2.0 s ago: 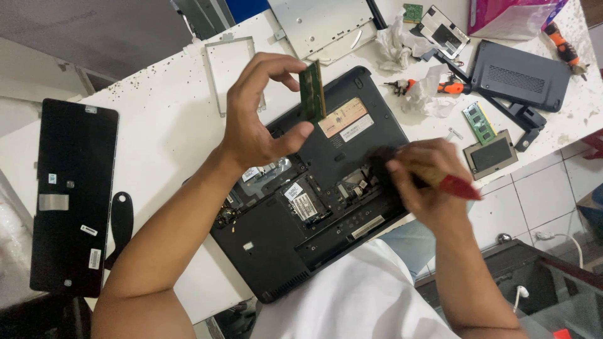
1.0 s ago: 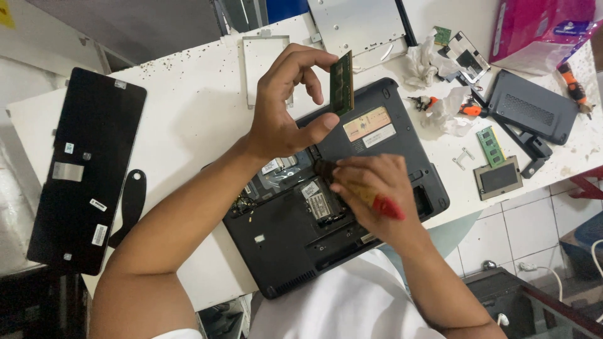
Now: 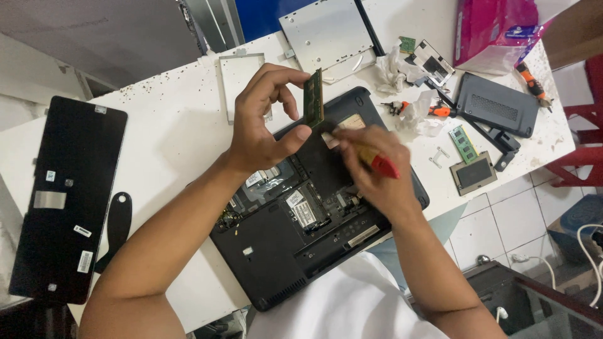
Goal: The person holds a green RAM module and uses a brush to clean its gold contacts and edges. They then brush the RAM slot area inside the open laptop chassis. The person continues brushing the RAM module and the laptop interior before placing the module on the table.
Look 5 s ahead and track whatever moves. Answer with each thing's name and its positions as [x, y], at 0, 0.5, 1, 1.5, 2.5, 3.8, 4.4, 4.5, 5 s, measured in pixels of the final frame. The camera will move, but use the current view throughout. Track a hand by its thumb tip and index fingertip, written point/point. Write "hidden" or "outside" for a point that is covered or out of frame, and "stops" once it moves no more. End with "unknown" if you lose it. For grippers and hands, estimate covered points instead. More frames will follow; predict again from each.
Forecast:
green RAM module: [313, 98] [318, 99] [336, 118] [355, 159] [344, 154] [466, 138] [464, 142] [468, 145] [493, 160]
paintbrush with red-tipped wooden handle: [363, 153] [465, 156] [494, 183] [455, 190] [466, 172] [437, 208] stops
left hand: [307, 125]/[307, 81] [311, 129]/[311, 82] [328, 147]/[327, 98] [349, 184]/[353, 137] [339, 174]/[343, 131] [449, 158]/[474, 115] [448, 164]/[470, 121] [452, 167]/[473, 124] [473, 177]/[506, 139]
right hand: [350, 140]/[341, 135] [443, 148]/[431, 144] [471, 175]/[458, 174] [431, 177]/[417, 172] [461, 169]/[459, 164] [432, 199]/[436, 202] stops

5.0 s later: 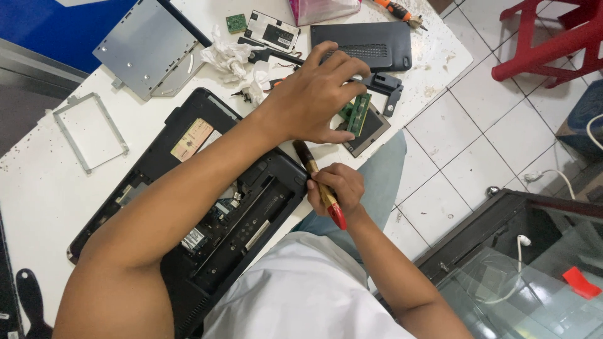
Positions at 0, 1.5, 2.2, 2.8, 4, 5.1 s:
green RAM module: [358, 114] [354, 95] stops
paintbrush with red-tipped wooden handle: [319, 185] [318, 187] [320, 180] [341, 170] [329, 177] [329, 176]
left hand: [350, 138]/[359, 88] [224, 145]/[218, 118] [215, 191]/[215, 176] [227, 207]/[235, 184] [233, 180]/[229, 190] [238, 188]/[239, 192]
right hand: [311, 177]/[316, 178] [308, 183]/[310, 180] [311, 175]/[314, 175] [334, 164]/[337, 164] [329, 176]/[335, 173] [325, 176]/[337, 173]

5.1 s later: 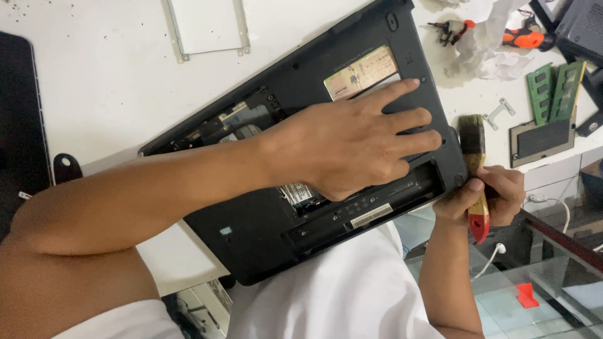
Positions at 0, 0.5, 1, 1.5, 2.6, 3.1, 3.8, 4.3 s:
left hand: [381, 161]/[375, 164] [379, 152]/[371, 164] [384, 153]/[374, 167] [388, 151]/[358, 167] [392, 151]/[375, 154] [398, 159]/[375, 160] [398, 156]/[370, 158] [383, 149]/[364, 160]

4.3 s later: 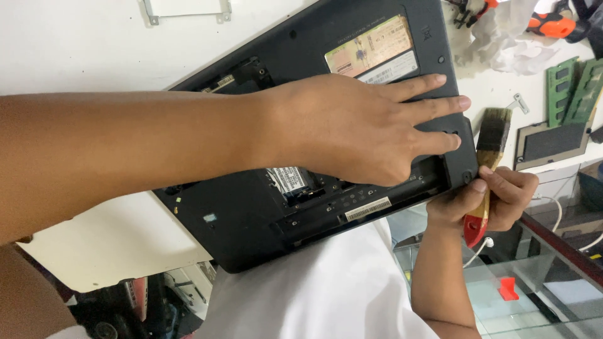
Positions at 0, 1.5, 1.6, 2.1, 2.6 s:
black laptop with open underside: [313, 132] [311, 123] [313, 123] [313, 121] [311, 118]
left hand: [382, 138]/[360, 148] [388, 136]/[362, 143] [392, 140]/[367, 145] [397, 143]/[373, 139] [387, 140]/[383, 135]
right hand: [481, 184]/[486, 175] [477, 181]/[508, 171] [478, 181]/[495, 176] [483, 175]/[482, 148] [483, 174]/[482, 147]

